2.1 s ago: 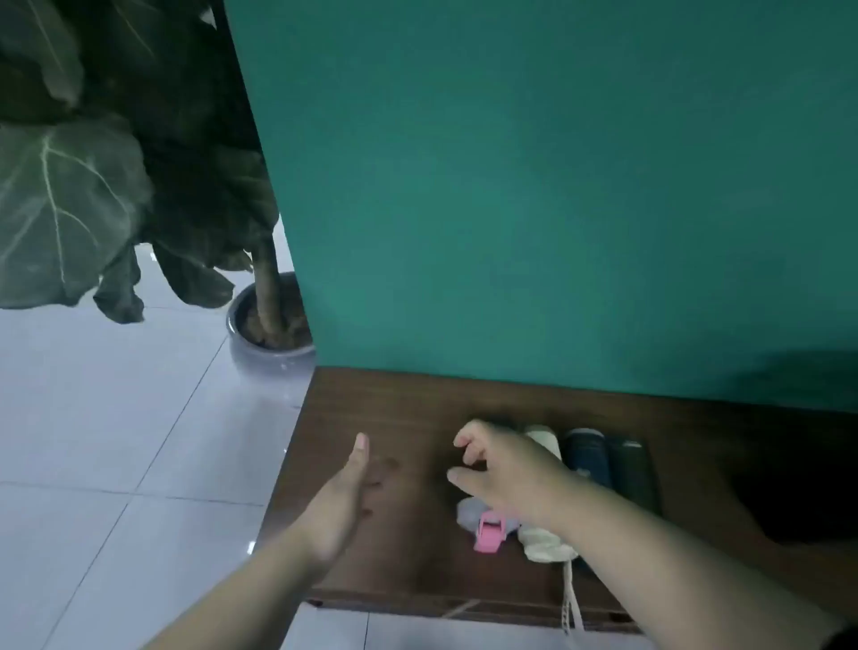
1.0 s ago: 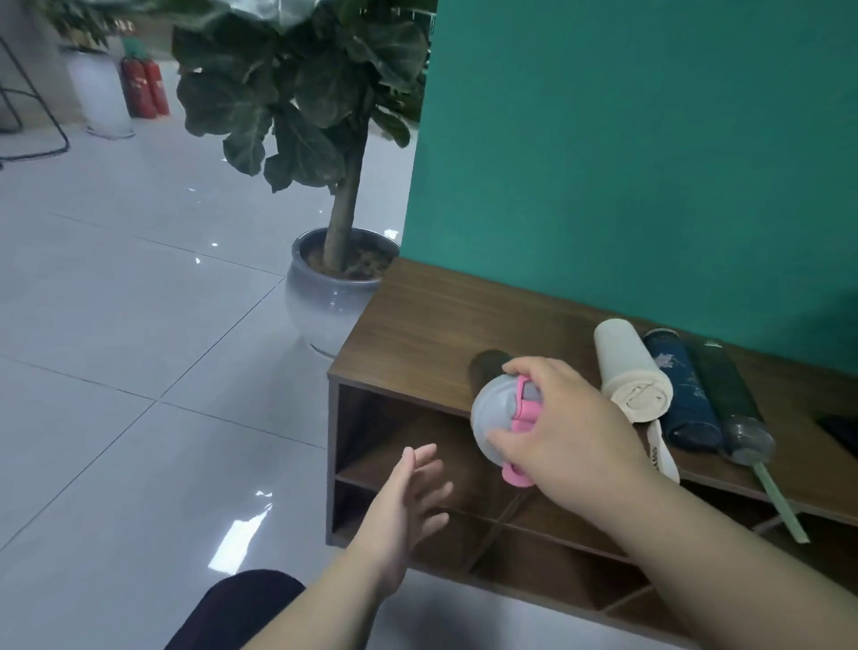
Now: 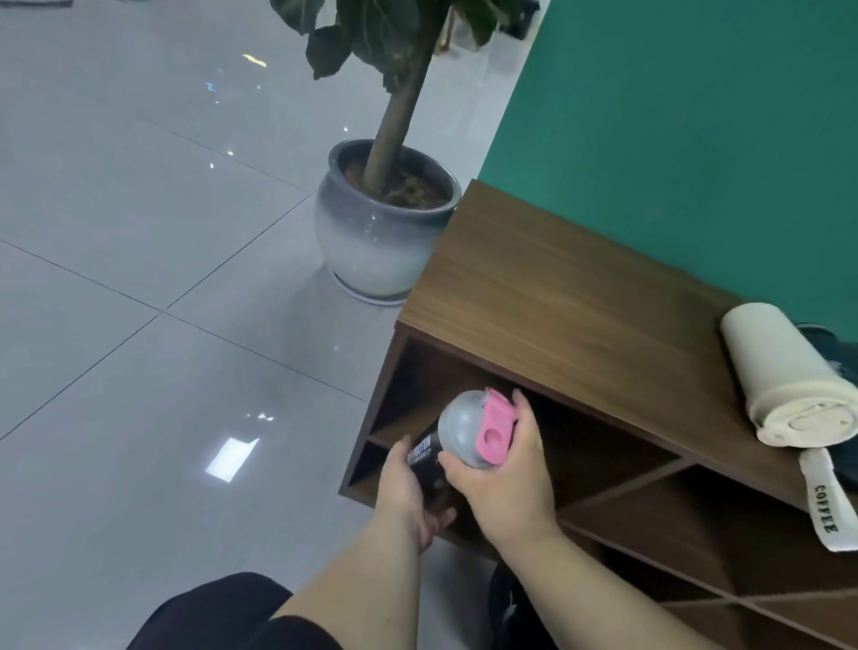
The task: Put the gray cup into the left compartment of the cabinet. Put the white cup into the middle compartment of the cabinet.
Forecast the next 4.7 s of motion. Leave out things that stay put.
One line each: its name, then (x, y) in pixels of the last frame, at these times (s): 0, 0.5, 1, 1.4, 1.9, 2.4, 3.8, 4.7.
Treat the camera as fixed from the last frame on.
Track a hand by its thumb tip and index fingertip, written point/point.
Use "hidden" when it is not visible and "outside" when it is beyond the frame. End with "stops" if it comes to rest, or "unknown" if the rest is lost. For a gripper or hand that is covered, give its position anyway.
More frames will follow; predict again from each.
gray shaker cup with pink cap: (456, 440) (436, 399) (433, 394) (436, 406) stops
white coffee cup with strap: (787, 375) (787, 375) (787, 375) (787, 375) (785, 369) (750, 358) (552, 460) (535, 448)
left hand: (416, 434)/(441, 450) (363, 415)/(407, 436) (368, 406)/(409, 422) (403, 439)/(450, 473) (539, 475)/(568, 510) (549, 480)/(575, 511) (492, 462)/(530, 480) (480, 443)/(513, 467)
right hand: (430, 465)/(506, 389) (413, 421)/(460, 374) (406, 415)/(461, 370) (455, 501)/(518, 428) (776, 399)/outside (745, 428)/(813, 341) (556, 492)/(574, 439) (532, 470)/(541, 435)

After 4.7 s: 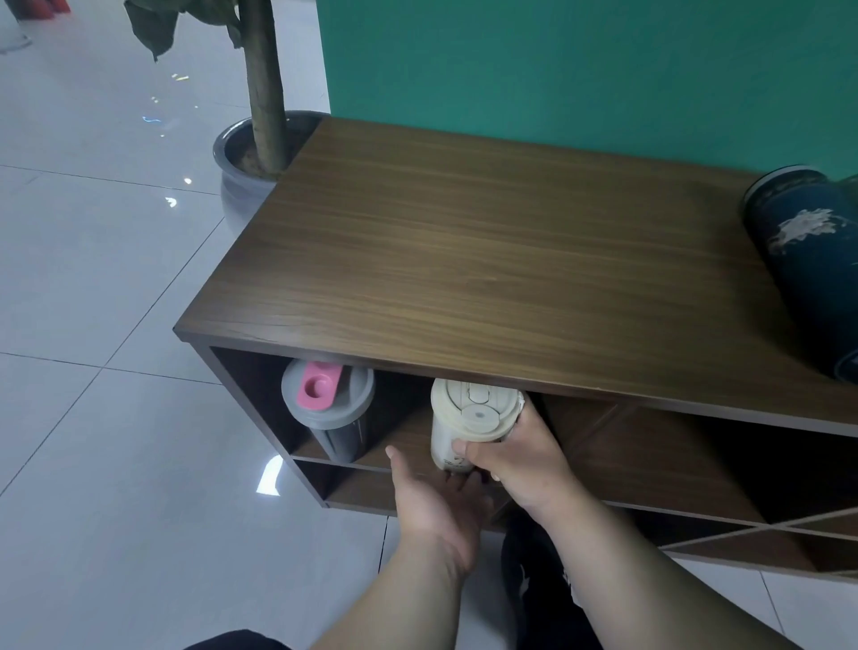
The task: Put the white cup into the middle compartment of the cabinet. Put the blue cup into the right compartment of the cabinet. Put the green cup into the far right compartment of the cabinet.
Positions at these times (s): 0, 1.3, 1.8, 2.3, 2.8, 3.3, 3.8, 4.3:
blue patterned thermos cup: (812, 268) (839, 251) outside (709, 585) (636, 469) (639, 454) stops
left hand: (400, 435)/(462, 445) (528, 492)/(578, 528) (544, 488)/(600, 513) (630, 544)/(680, 567) (548, 474)/(607, 498) (556, 458)/(613, 474) (567, 456)/(617, 479) (602, 474)/(651, 523)
right hand: (458, 454)/(464, 408) (813, 320)/outside unknown

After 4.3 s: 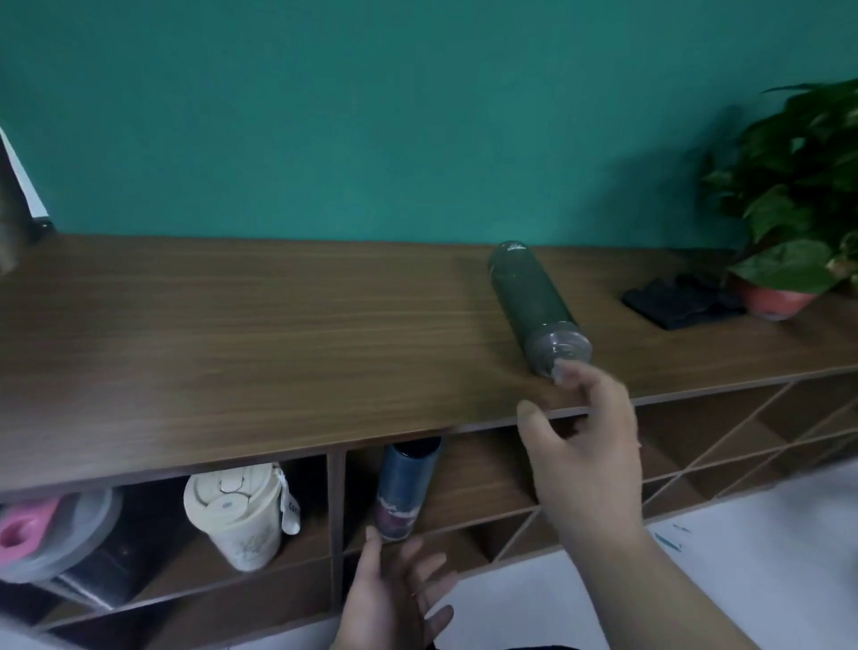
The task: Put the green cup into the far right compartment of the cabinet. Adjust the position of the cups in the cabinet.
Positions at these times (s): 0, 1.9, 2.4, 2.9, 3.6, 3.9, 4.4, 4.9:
green translucent bottle with strap: (538, 308) hidden (499, 467) (498, 467) (494, 463) (495, 472) stops

